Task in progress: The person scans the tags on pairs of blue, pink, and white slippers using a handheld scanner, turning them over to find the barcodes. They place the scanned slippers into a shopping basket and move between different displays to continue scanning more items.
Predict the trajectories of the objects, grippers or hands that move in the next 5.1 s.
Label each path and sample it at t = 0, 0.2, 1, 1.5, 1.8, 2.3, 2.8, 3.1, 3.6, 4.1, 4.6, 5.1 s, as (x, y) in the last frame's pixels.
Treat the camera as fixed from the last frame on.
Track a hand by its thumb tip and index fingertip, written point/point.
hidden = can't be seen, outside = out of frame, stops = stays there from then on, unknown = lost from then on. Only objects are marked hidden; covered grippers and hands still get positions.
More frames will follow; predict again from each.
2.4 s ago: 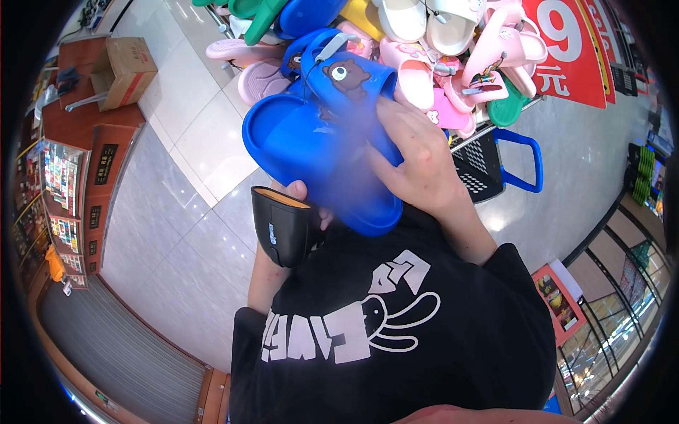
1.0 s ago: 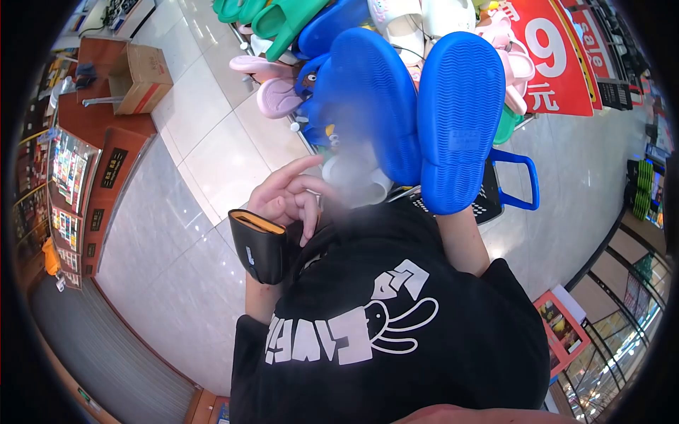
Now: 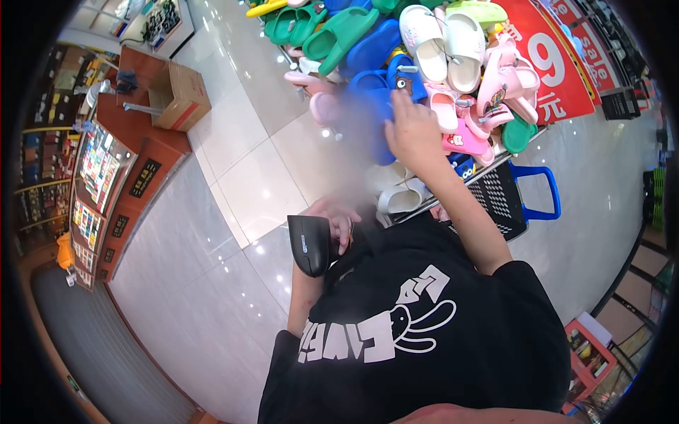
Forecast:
pair of blue slippers with bear decoration: (384, 106) (387, 99) (395, 122) stops
black handheld barcode scanner: (311, 244) (308, 248) (343, 256) (426, 280) (461, 311) (470, 309) (459, 305) (467, 317) (456, 321) (451, 319) (456, 319) (483, 322)
pair of pale pink slippers with cartoon patch: hidden hidden (452, 203) (452, 203) (452, 203) (452, 203) (452, 203) (452, 203) (452, 203) (452, 204) (461, 222) (519, 276)
left hand: (322, 214)/(344, 194) (320, 215)/(346, 200) (352, 245)/(373, 244) (436, 274)/(439, 275) (463, 307)/(465, 306) (473, 299)/(473, 303) (457, 299)/(462, 303) (465, 312)/(469, 318) (451, 312)/(453, 320) (446, 310)/(447, 318) (456, 311)/(460, 318) (493, 304)/(503, 283)
right hand: (391, 124)/(394, 95) (369, 134)/(360, 102) (400, 225)/(397, 210) (469, 284)/(467, 278) (490, 297)/(490, 293) (509, 286)/(507, 279) (513, 250)/(511, 246) (484, 245)/(485, 245) (462, 219)/(463, 217) (458, 214)/(465, 206) (474, 220)/(471, 220) (549, 303)/(546, 288)

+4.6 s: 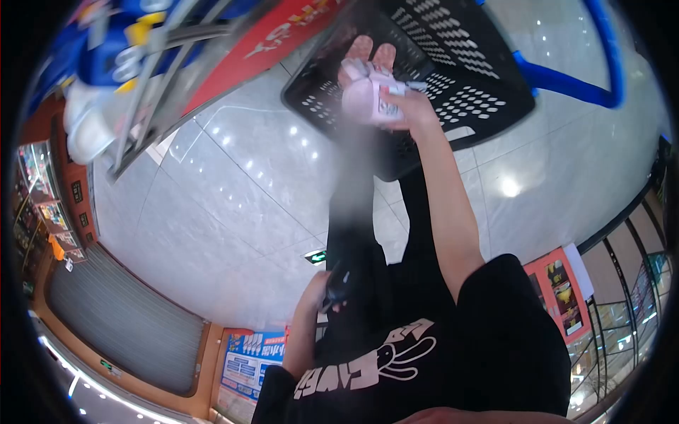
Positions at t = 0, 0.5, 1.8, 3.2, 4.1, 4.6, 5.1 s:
black handheld barcode scanner: (338, 286) (249, 410) outside hidden hidden hidden hidden
pair of pale pink slippers with cartoon patch: (373, 95) (384, 412) (608, 369) hidden hidden hidden hidden
left hand: (339, 272)/(348, 285) (230, 417)/(288, 379) outside/(572, 398) unknown
right hand: (381, 93)/(384, 93) outside unknown

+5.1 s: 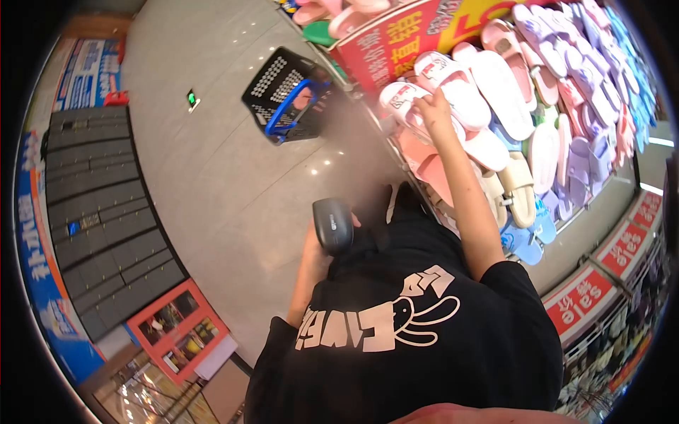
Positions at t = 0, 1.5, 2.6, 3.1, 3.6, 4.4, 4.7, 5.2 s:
black handheld barcode scanner: (333, 226) (184, 203) (165, 86) (167, 100) (167, 136) (178, 110) (187, 97) (190, 90)
black shopping basket with blue handle: (289, 98) (249, 100) (241, 88) (219, 95) (218, 109) (221, 111) (221, 108) (228, 112)
left hand: (333, 212)/(351, 204) (181, 201)/(185, 201) (164, 82)/(170, 87) (169, 94)/(169, 100) (171, 131)/(170, 137) (184, 105)/(182, 112) (191, 92)/(189, 98) (193, 84)/(193, 91)
right hand: (414, 101)/(424, 90) (282, 111)/(302, 114) (259, 128)/(259, 133) (204, 143)/(204, 144) (194, 145)/(203, 147) (188, 139)/(192, 135) (193, 130)/(198, 126) (207, 117)/(217, 110)

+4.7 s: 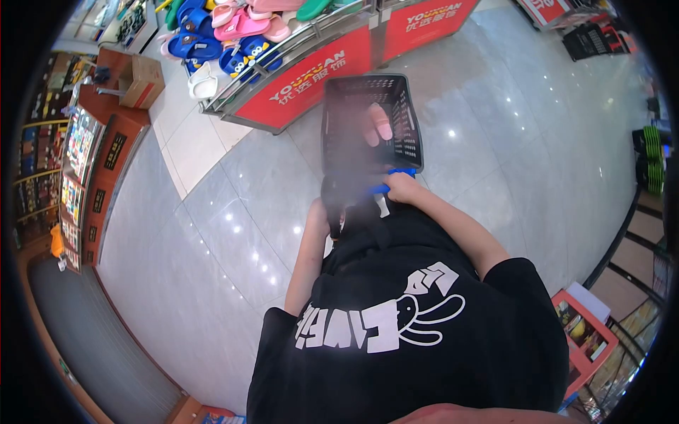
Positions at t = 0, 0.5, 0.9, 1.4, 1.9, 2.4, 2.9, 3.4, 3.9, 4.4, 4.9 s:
black handheld barcode scanner: (337, 201) (327, 193) (350, 180) (374, 110) (397, 76) (422, 27) outside outside outside outside outside
black shopping basket with blue handle: (372, 127) (380, 116) (390, 94) (417, 63) (448, 38) (467, 19) (498, 5) (520, 2) outside outside outside
left hand: (330, 193)/(340, 197) (319, 184)/(330, 186) (345, 160)/(357, 162) (370, 108)/(379, 111) (394, 66)/(402, 72) (423, 15)/(431, 23) outside/(454, 2) outside outside outside outside
right hand: (393, 192)/(387, 187) (377, 167)/(369, 152) (384, 142)/(381, 137) (376, 106)/(374, 98) (408, 68)/(405, 58) (447, 40)/(448, 37) (488, 19)/(486, 18) (516, 14)/(512, 12) (541, 15)/(539, 17) (551, 3)/(551, 5) outside

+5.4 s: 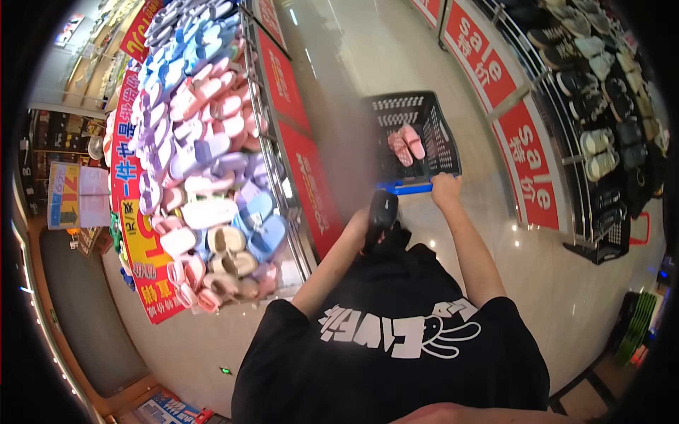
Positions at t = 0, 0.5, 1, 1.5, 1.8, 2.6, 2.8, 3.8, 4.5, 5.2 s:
black handheld barcode scanner: (381, 214) (367, 113) (311, 62) outside outside outside outside outside outside outside
black shopping basket with blue handle: (411, 138) (387, 45) outside outside outside outside outside outside stops
pair of salmon pink slippers: (406, 144) (406, 144) (406, 144) (406, 144) (406, 144) (406, 144) (406, 144) (406, 144) outside outside
left hand: (376, 207)/(387, 216) (363, 109)/(373, 112) (307, 62)/(317, 59) outside outside outside outside outside outside outside
right hand: (435, 181)/(434, 184) (413, 78)/(413, 83) (384, 17)/(385, 19) outside outside outside outside outside outside outside

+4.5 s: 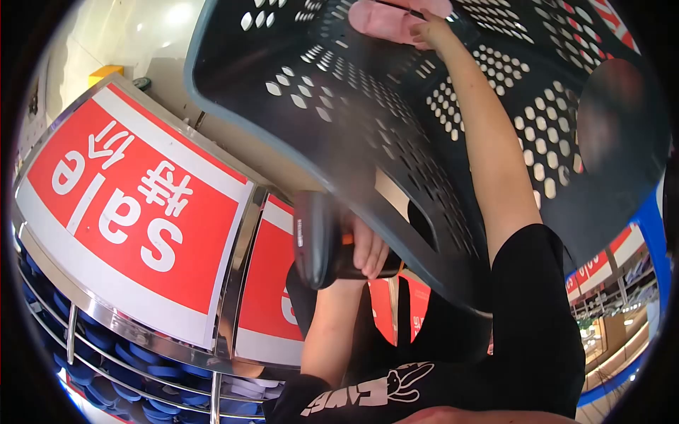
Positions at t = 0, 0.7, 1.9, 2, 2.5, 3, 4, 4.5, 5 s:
black handheld barcode scanner: (324, 240) (334, 261) outside outside outside outside outside outside outside
pair of salmon pink slippers: (398, 18) (447, 64) hidden outside outside outside outside outside outside
left hand: (322, 217)/(351, 235) (304, 242)/(338, 243) outside outside outside outside outside outside outside
right hand: (406, 25)/(408, 16) (484, 24)/(449, 17) unknown

